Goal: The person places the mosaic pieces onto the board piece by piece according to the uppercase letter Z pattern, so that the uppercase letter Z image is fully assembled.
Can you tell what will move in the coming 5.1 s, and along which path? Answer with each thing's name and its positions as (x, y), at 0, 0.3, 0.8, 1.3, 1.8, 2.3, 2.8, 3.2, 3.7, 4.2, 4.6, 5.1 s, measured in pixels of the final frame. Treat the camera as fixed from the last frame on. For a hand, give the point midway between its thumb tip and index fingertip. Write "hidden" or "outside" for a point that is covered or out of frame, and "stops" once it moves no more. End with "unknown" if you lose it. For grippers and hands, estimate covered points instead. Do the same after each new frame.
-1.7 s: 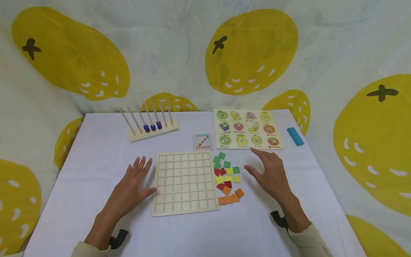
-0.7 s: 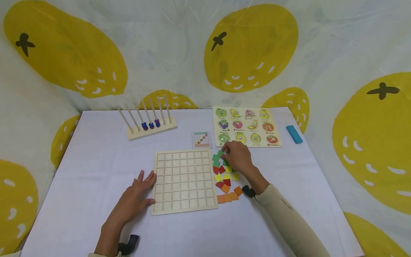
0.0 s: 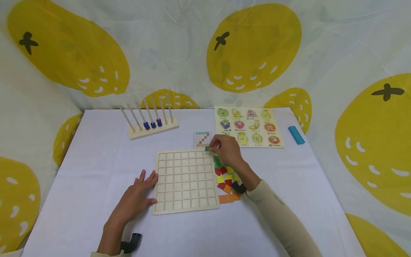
green square tile: (208, 148) (191, 149) (172, 155) stops
green square tile: (216, 159) (216, 159) (216, 159) (216, 159) (216, 159) (216, 159) (217, 161) (212, 155) (194, 154) (181, 155) stops
right hand: (214, 148) (196, 149) (178, 154) (175, 155) (198, 155) (222, 161) (223, 161) (217, 155) (199, 153) (186, 154) (183, 154) (188, 154)

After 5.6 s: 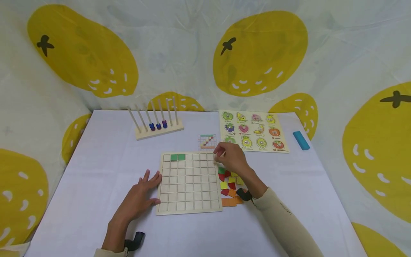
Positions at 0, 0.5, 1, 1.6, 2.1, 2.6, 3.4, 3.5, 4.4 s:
green square tile: (231, 166) (231, 166) (230, 166) (222, 161) (205, 157) (190, 157) stops
right hand: (219, 157) (235, 167) (235, 167) (228, 161) (210, 157) (195, 156) (203, 156) (208, 157) (226, 172)

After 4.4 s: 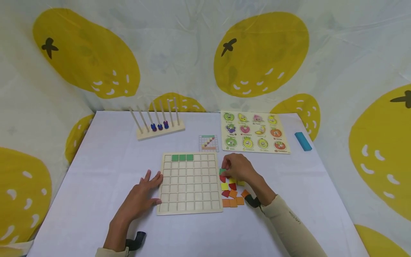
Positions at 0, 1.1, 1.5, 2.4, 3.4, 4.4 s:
green square tile: (222, 171) (202, 157) (197, 157) stops
green square tile: (242, 172) (242, 172) (242, 172) hidden (241, 170) (206, 157)
right hand: (227, 173) (207, 157) (202, 155) (215, 158) (246, 171) (211, 157)

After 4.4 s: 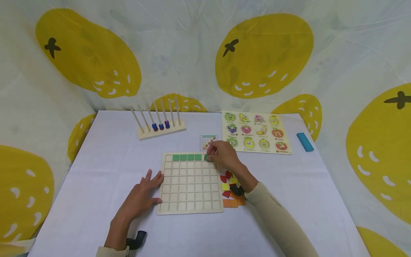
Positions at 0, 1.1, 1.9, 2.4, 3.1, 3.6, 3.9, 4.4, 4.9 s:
red quarter-circle tile: (229, 174) (229, 174) (227, 166) (225, 166) (214, 162) (205, 163) stops
right hand: (212, 157) (223, 165) (230, 165) (229, 166) (218, 162) (209, 164) (207, 164) (214, 160) (235, 170)

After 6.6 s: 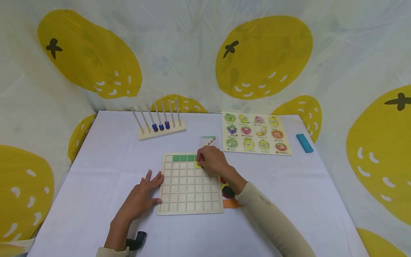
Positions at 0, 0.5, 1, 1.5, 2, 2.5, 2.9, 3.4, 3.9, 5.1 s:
red quarter-circle tile: (223, 181) (223, 181) (223, 181) (223, 173) (210, 170) (199, 172) stops
yellow square tile: (225, 187) (225, 187) (225, 187) (225, 187) (225, 187) (225, 187) (225, 187) (225, 187) (225, 187) (209, 176)
right hand: (202, 164) (212, 166) (227, 179) (227, 175) (213, 171) (202, 171) (199, 171) (209, 166) (225, 178) (214, 177)

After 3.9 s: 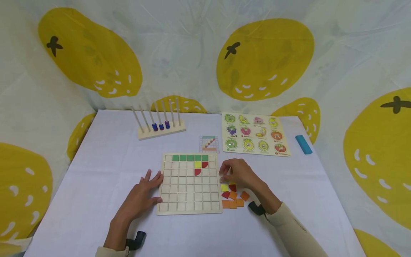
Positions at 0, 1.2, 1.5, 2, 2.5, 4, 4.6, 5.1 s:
yellow square tile: (225, 187) (209, 176) (197, 172) (190, 172) (190, 172) (190, 172) (190, 172) hidden
red quarter-circle tile: (232, 188) (232, 188) hidden hidden hidden (229, 186) (204, 178) (191, 182)
right hand: (225, 178) (214, 177) (203, 172) (195, 171) (197, 175) (234, 188) (207, 180) (192, 181)

